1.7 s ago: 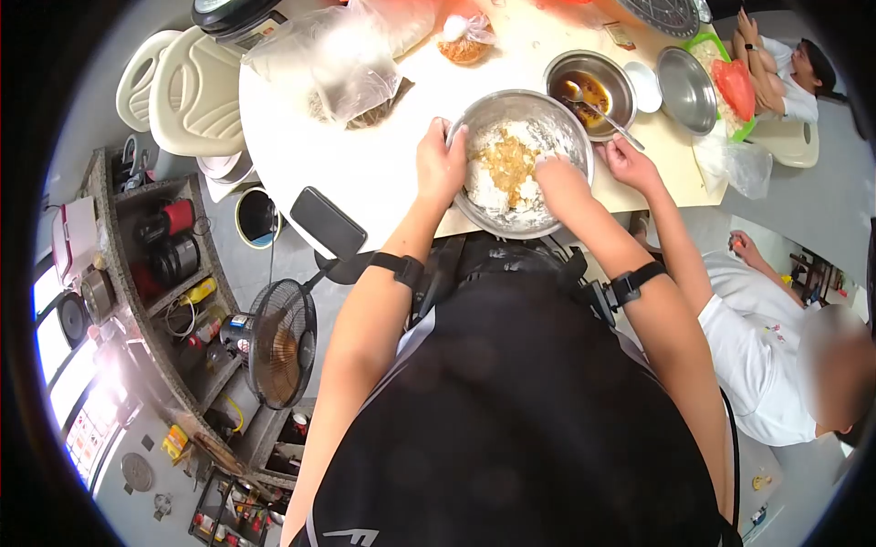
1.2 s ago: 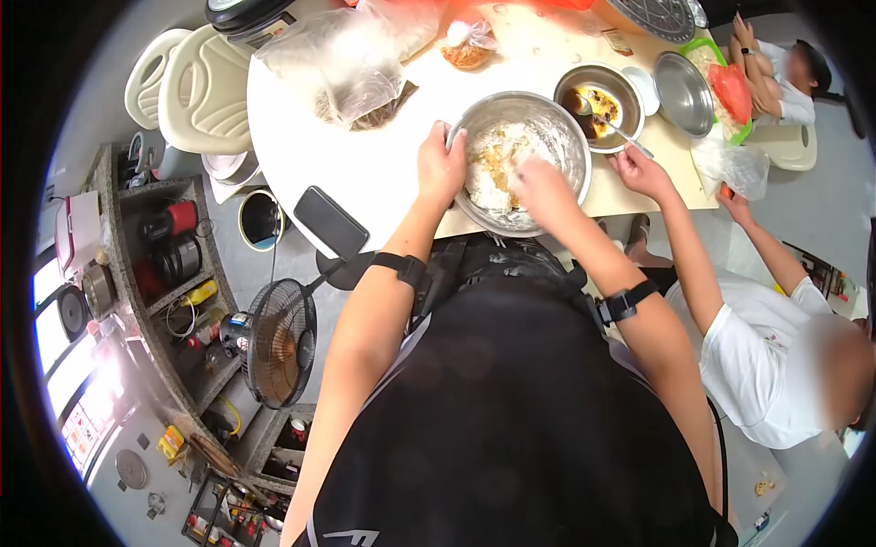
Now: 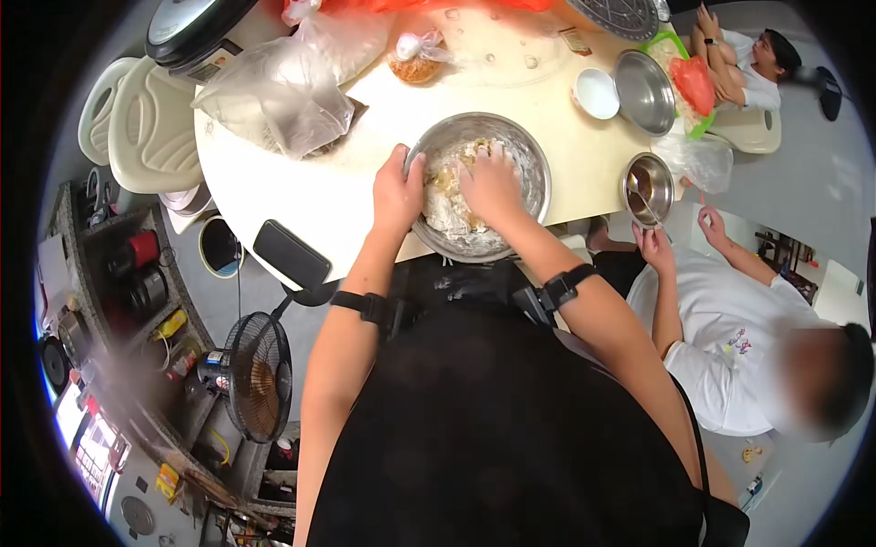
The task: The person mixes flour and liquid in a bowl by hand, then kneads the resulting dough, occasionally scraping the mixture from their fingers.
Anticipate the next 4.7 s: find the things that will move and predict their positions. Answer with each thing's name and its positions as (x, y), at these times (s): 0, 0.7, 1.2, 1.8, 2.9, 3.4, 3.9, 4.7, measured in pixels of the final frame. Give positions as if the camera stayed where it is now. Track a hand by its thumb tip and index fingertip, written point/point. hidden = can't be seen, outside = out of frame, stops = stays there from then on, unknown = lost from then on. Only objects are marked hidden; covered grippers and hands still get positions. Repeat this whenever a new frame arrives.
right hand: (454, 166)/(477, 147) (427, 193)/(428, 185) (434, 202)/(440, 195) (491, 229)/(467, 188) (451, 214)/(449, 175) (447, 199)/(455, 160) (487, 235)/(485, 220) (469, 210)/(444, 193)

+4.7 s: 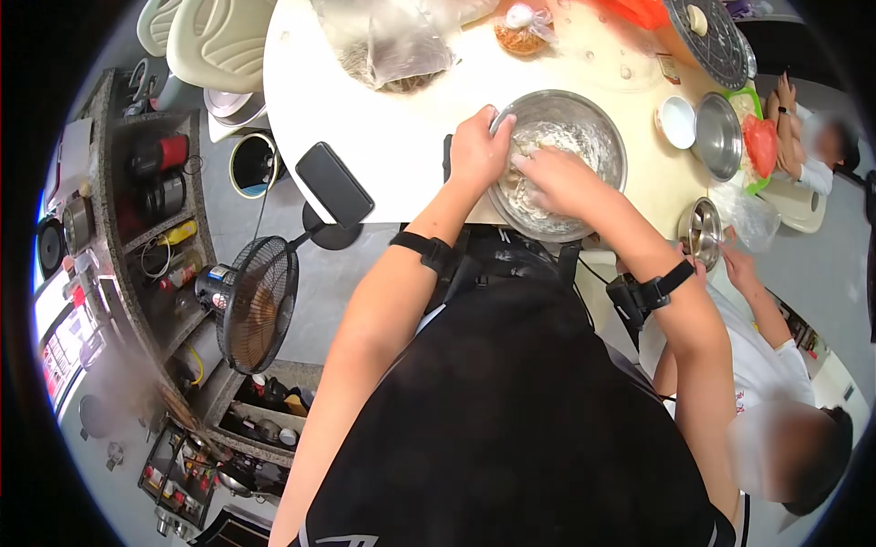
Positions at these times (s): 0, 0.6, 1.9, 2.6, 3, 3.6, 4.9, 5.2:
left hand: (513, 118)/(496, 129) (511, 118)/(493, 133) (497, 124)/(481, 138) (497, 126)/(479, 146) (497, 127)/(479, 150) (492, 155)/(479, 162) (509, 121)/(492, 141) (509, 119)/(490, 140)
right hand: (539, 190)/(519, 166) (539, 199)/(541, 170) (508, 140)/(530, 136) (534, 151)/(549, 147) (524, 186)/(528, 164) (528, 127)/(526, 116) (522, 140)/(526, 123) (547, 174)/(562, 156)

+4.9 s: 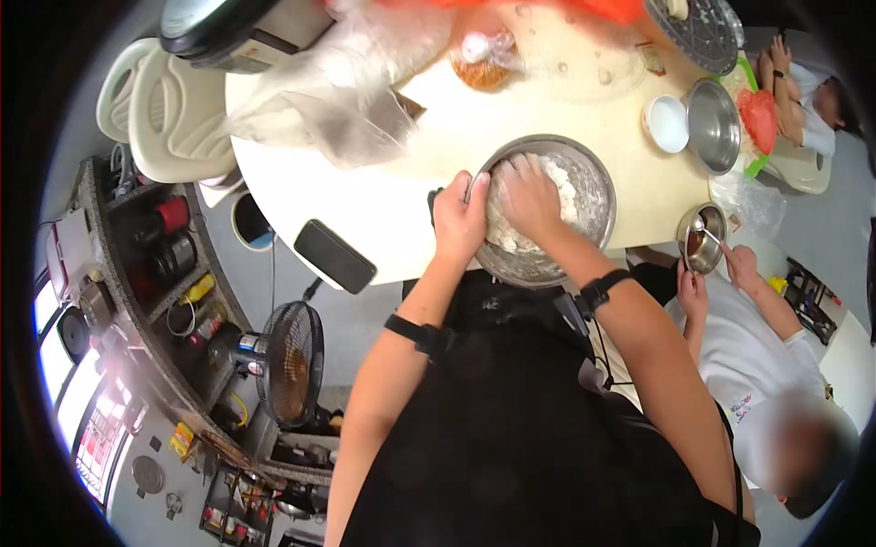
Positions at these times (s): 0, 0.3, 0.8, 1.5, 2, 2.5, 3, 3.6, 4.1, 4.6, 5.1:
large steel mixing bowl: (542, 211) (542, 216) (542, 222) (541, 222) (544, 222) (545, 212) (550, 218) (550, 218) (545, 205) (544, 211) (540, 242)
flour dough: (530, 205) (524, 208) (524, 210) (528, 211) (526, 223) (533, 207) (530, 224) (532, 215) (527, 211) (535, 219) (521, 239)
left hand: (484, 178)/(472, 201) (484, 179)/(470, 202) (485, 181)/(470, 206) (484, 187)/(471, 205) (486, 186)/(472, 205) (487, 183)/(474, 201) (490, 181)/(477, 201) (494, 181)/(478, 206) (483, 222)/(474, 236) (493, 219)/(491, 223) (495, 169)/(478, 195)
right hand: (504, 186)/(505, 166) (534, 217)/(548, 191) (555, 239)/(558, 219) (582, 211)/(579, 201) (553, 223)/(548, 213) (507, 182)/(508, 176) (526, 185)/(530, 188) (514, 233)/(512, 212) (526, 172)/(533, 154) (541, 174)/(545, 191) (510, 229)/(514, 211)

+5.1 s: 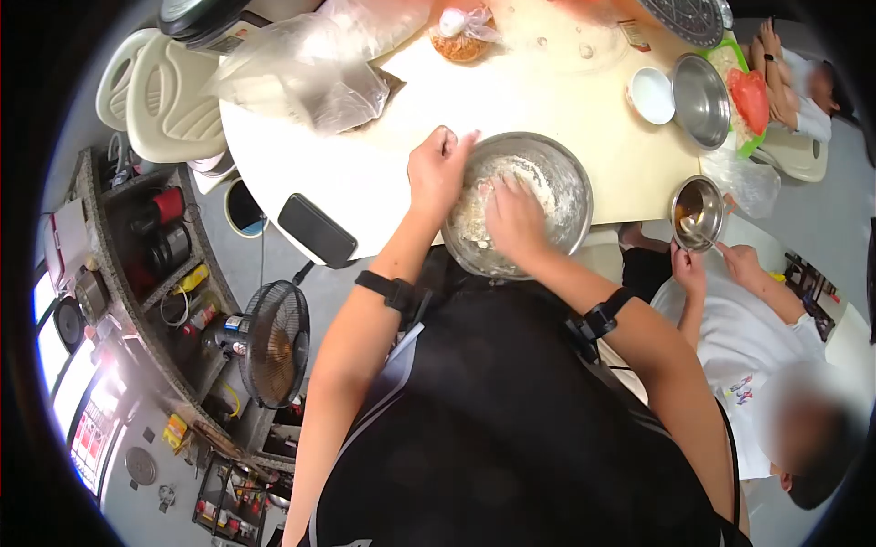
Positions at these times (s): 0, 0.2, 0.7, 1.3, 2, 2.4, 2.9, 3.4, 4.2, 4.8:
large steel mixing bowl: (517, 205) (515, 198) (525, 169) (521, 171) (521, 169) (518, 163) (516, 173) (516, 168) (499, 145) (504, 150)
flour dough: (500, 206) (506, 201) (504, 180) (514, 190) (522, 173) (504, 168) (499, 177) (507, 165) (480, 152) (492, 156)
left hand: (469, 132)/(453, 159) (490, 142)/(465, 162) (454, 145)/(439, 170) (452, 144)/(442, 164) (471, 139)/(457, 157) (463, 176)/(449, 177) (446, 141)/(437, 164) (448, 146)/(443, 174) (464, 208)/(449, 219) (428, 135)/(428, 152)
right hand: (488, 196)/(493, 179) (478, 187)/(481, 168) (481, 150)/(490, 133) (504, 149)/(522, 166) (494, 168)/(497, 154) (505, 132)/(496, 125) (498, 128)/(510, 149) (476, 182)/(482, 159) (480, 118)/(488, 105) (508, 135)/(509, 137)

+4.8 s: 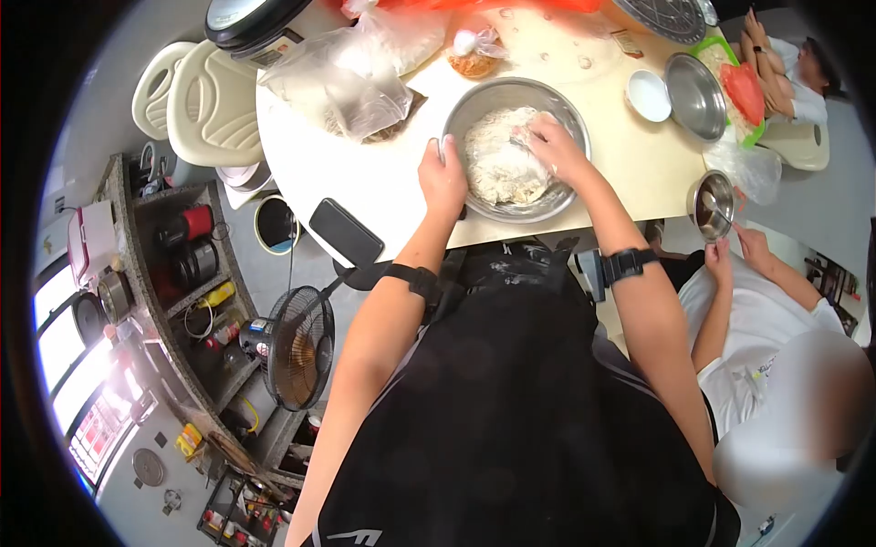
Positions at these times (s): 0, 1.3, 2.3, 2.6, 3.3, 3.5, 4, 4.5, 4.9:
flour dough: (506, 157) (498, 149) (510, 155) (503, 155) (505, 178) (500, 160) (509, 155) (497, 169) (504, 170)
left hand: (449, 137)/(450, 154) (474, 185)/(460, 200) (467, 137)/(455, 162) (462, 141)/(462, 159) (454, 137)/(448, 149) (455, 138)/(450, 152) (457, 143)/(454, 154) (457, 181)/(441, 187) (454, 125)/(447, 144)
right hand: (519, 137)/(521, 140) (502, 149)/(513, 124) (493, 156)/(503, 142) (478, 122)/(485, 121) (496, 142)/(503, 147) (496, 188)/(502, 180) (488, 147)/(492, 142) (506, 136)/(525, 138) (524, 118)/(524, 139)

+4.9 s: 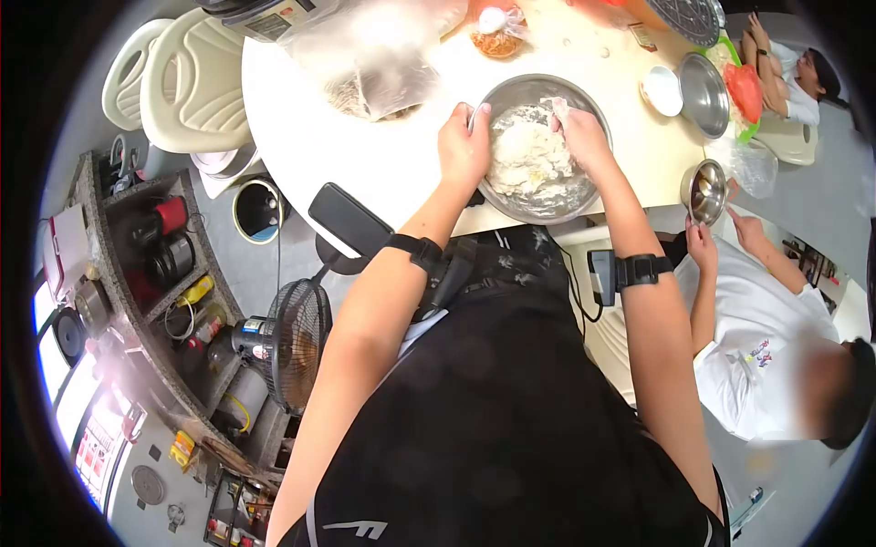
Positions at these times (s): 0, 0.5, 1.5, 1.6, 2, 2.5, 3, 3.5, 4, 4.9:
large steel mixing bowl: (541, 149) (538, 143) (540, 129) (541, 130) (551, 124) (553, 123) (551, 132) stops
flour dough: (528, 156) (522, 144) (530, 142) (532, 147) (542, 144) (539, 131) (524, 132) (549, 115) stops
left hand: (487, 107)/(476, 126) (486, 109)/(476, 133) (491, 157)/(492, 163) (490, 156)/(486, 162) (497, 93)/(483, 110) (508, 100)/(485, 110) (498, 98)/(483, 117) (497, 110)/(472, 126) stops
right hand: (554, 105)/(549, 125) (518, 148)/(527, 124) (528, 145)/(533, 146) (537, 160)/(543, 153) (524, 168)/(525, 145) (507, 121)/(511, 115) (527, 166)/(530, 102) (524, 155)/(514, 141) (531, 177)/(518, 172) (513, 178)/(510, 181)

